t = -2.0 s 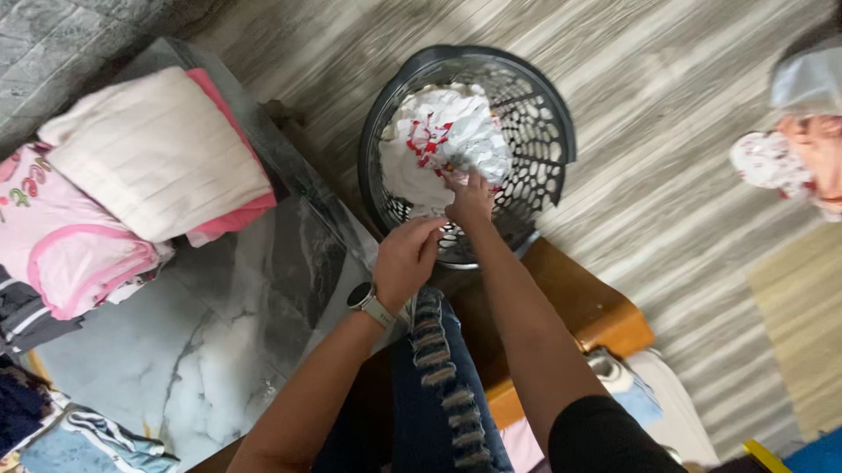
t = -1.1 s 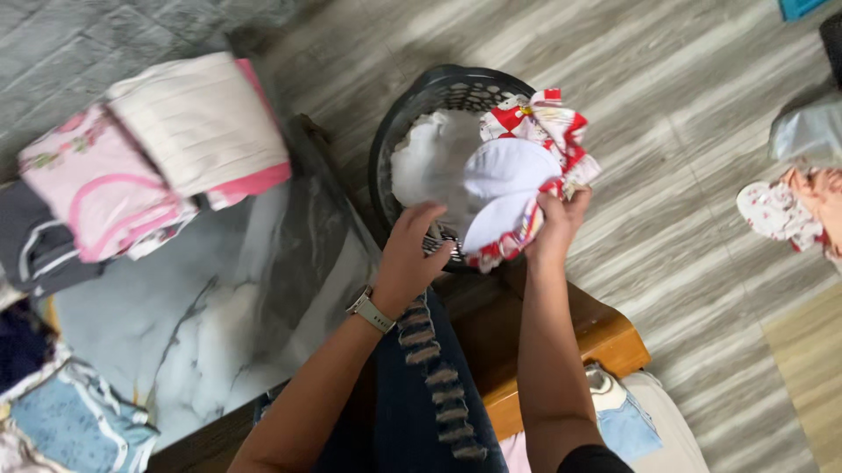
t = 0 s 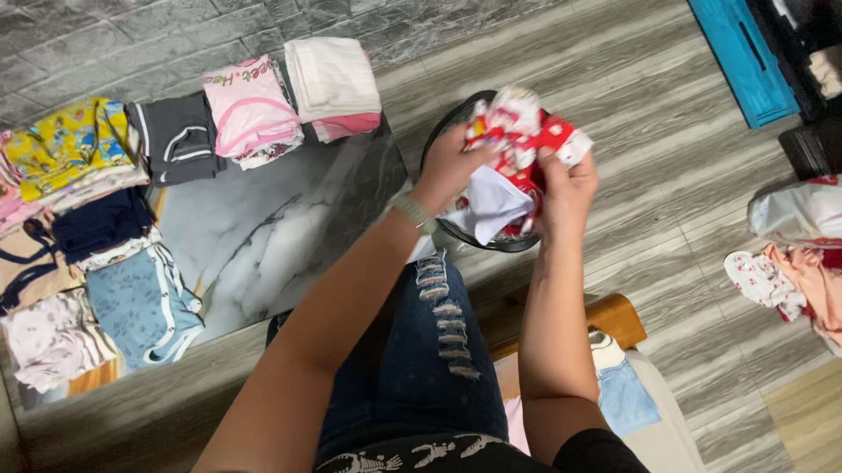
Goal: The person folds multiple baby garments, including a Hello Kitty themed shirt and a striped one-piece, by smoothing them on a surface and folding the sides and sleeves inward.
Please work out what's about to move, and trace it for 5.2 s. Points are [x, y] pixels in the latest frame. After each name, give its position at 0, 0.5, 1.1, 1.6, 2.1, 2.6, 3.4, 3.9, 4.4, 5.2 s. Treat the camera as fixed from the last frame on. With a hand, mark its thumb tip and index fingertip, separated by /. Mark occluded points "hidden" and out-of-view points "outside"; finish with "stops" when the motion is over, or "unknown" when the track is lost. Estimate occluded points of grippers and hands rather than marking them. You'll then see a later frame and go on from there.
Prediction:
red Hello Kitty shirt: [522, 147] [579, 125] [385, 199] [324, 249] stops
red Hello Kitty pants: hidden hidden [531, 191] [531, 191] [531, 191] [541, 196] [513, 232] [210, 362] [119, 438] [171, 374]
left hand: [495, 148]/[493, 134] [496, 95]/[493, 99] [348, 127]/[329, 93] [510, 248]/[520, 234] [510, 242]/[518, 233] [498, 256]/[507, 246] [484, 286]/[499, 255] [339, 301]/[365, 271] [243, 282]/[272, 250] [166, 270]/[187, 268]
right hand: [545, 148]/[556, 127] [633, 152]/[651, 133] [431, 165]/[430, 150] [505, 231]/[507, 230] [501, 231]/[504, 239] [503, 231]/[507, 238] [527, 317]/[522, 315] [441, 165]/[441, 164] [288, 275]/[272, 237] [314, 192]/[273, 181]

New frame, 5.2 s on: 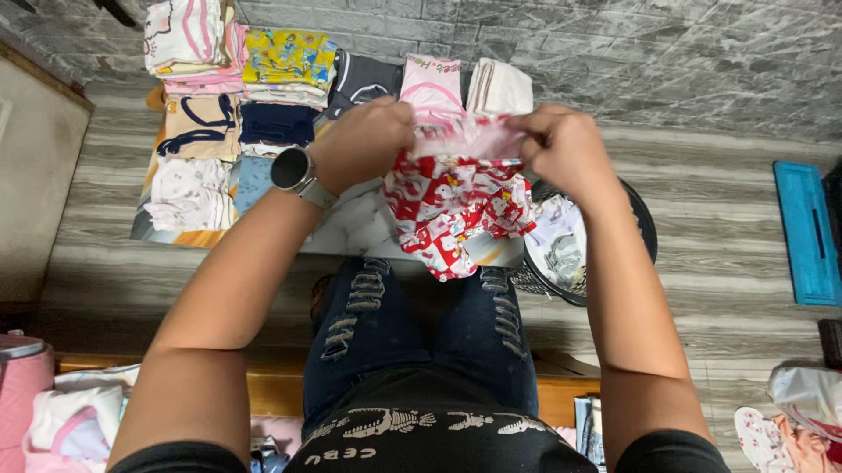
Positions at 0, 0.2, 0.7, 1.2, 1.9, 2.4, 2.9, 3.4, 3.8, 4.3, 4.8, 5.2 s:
red Hello Kitty pants: [454, 177] [451, 165] [461, 170] [461, 152] [464, 177] [454, 166] [464, 171] [443, 153] [438, 138] [453, 124] [446, 159] [422, 197]
left hand: [395, 142]/[408, 149] [388, 128]/[389, 125] [383, 114]/[377, 106] [395, 95]/[391, 80] [435, 96]/[437, 85] [478, 128]/[474, 94] [470, 139]/[471, 78] [438, 105]/[446, 80] [398, 69]/[403, 45] [370, 71]/[364, 46] [356, 100]/[355, 80] [352, 161]/[348, 135]
right hand: [529, 139]/[508, 118] [514, 148]/[524, 136] [550, 121]/[555, 110] [572, 112]/[577, 98] [530, 110]/[514, 83] [489, 108]/[491, 89] [484, 131]/[488, 66] [479, 178]/[472, 171] [496, 154]/[484, 143] [539, 132]/[546, 124] [544, 137]/[561, 121] [485, 179]/[488, 175]

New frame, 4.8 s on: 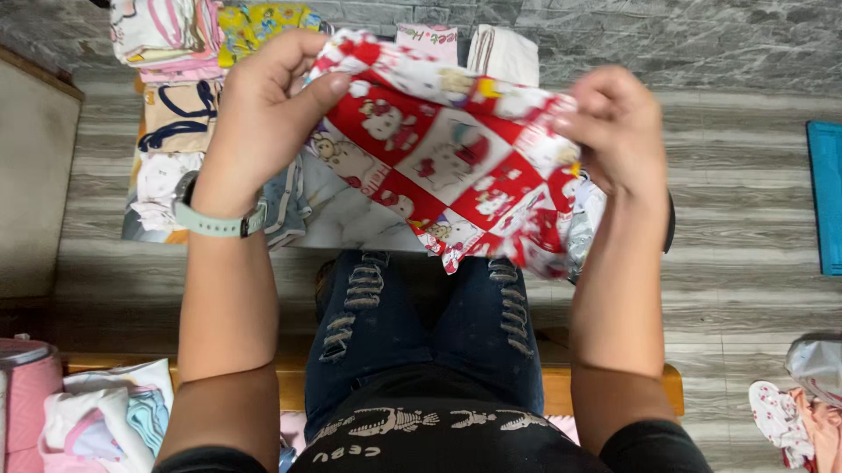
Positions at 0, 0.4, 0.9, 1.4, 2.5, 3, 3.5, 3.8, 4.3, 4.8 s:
red Hello Kitty pants: [447, 147] [424, 179] [421, 175] [425, 176] [425, 182] [450, 174] [454, 170] [429, 167] [409, 170] [449, 167]
left hand: [346, 85]/[344, 62] [350, 142]/[345, 115] [468, 247]/[473, 245] [469, 245]/[468, 244] [348, 145]/[349, 132] [346, 152]/[334, 145] [348, 173]/[338, 152] [355, 174]/[338, 143] [362, 180]/[343, 145] [453, 194]/[454, 158]
right hand: [556, 120]/[576, 102] [491, 160]/[494, 156] [496, 250]/[502, 259] [494, 254]/[500, 256] [503, 252]/[506, 251] [547, 206]/[558, 177] [557, 196]/[573, 162] [490, 185]/[515, 139] [446, 174]/[448, 152] [500, 159]/[471, 163]

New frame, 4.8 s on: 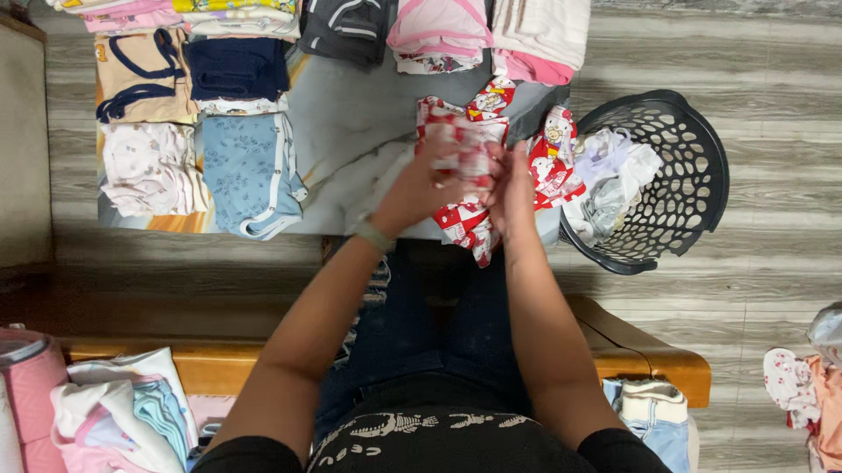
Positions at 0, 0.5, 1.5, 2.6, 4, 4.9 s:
red Hello Kitty shirt: [546, 168] [546, 168] [546, 168] [480, 144] [451, 115] [453, 155]
red Hello Kitty pants: [460, 158] [459, 154] [341, 125] [346, 147] stops
left hand: [464, 189]/[466, 146] [427, 160]/[412, 153] [339, 129]/[335, 109] [401, 145]/[426, 140] [385, 153]/[391, 159] [335, 127]/[341, 135]
right hand: [520, 145]/[486, 147] [488, 160]/[507, 151] [376, 141]/[383, 122] [561, 154]/[557, 136] [561, 181]/[525, 179] [603, 170]/[630, 160]

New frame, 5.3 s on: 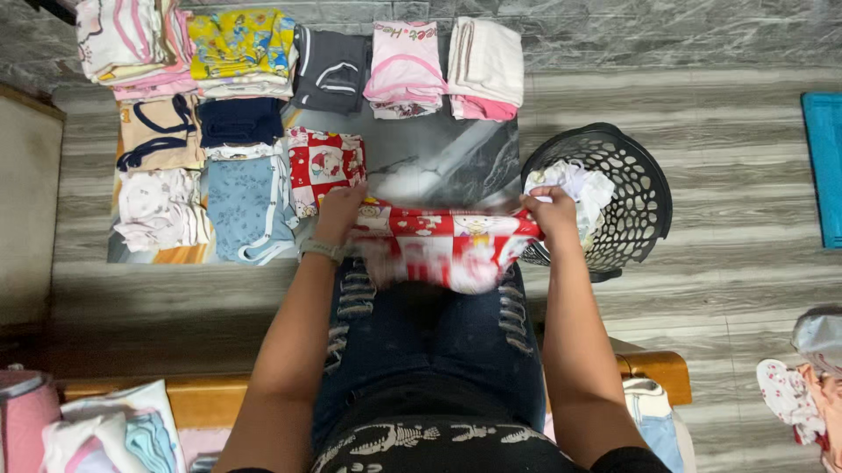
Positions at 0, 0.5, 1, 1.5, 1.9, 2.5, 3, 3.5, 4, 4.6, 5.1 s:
red Hello Kitty shirt: [441, 240] [447, 167] [463, 139] [441, 181] [454, 183] [441, 188] [445, 163] [435, 195] [431, 211] [442, 83] [436, 174]
left hand: [364, 183]/[365, 192] [346, 142]/[349, 160] [346, 124]/[353, 139] [365, 207]/[352, 185] [473, 166]/[474, 159] [491, 178]/[490, 174] [417, 144]/[419, 135] [347, 158]/[345, 158] [348, 181]/[344, 180] [313, 84]/[314, 70] [351, 207]/[348, 196]
right hand: [531, 196]/[539, 190] [527, 191]/[528, 176] [588, 139]/[605, 127] [518, 216]/[529, 218] [513, 221]/[521, 222] [506, 223]/[516, 224] [515, 175]/[515, 164] [525, 158]/[515, 160] [518, 201]/[520, 197] [586, 111]/[606, 90] [513, 210]/[529, 199]

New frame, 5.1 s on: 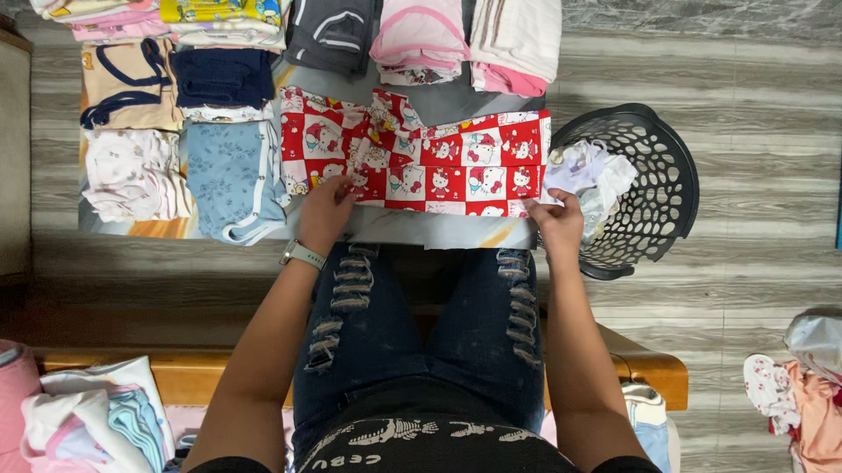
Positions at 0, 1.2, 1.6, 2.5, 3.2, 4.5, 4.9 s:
red Hello Kitty shirt: [450, 164] [458, 178] [457, 175] [462, 175] [462, 178] [459, 174] [457, 169]
left hand: [353, 196]/[351, 182] [365, 213]/[354, 192] [413, 216]/[417, 201] [379, 194]/[392, 192] [376, 204]/[382, 195] [389, 102]/[384, 99] [377, 109]/[380, 96]
right hand: [529, 205]/[548, 194] [541, 214]/[556, 206] [532, 201]/[536, 194] [407, 171]/[426, 161] [413, 226]/[409, 221] [541, 129]/[541, 121] [562, 128]/[563, 121]

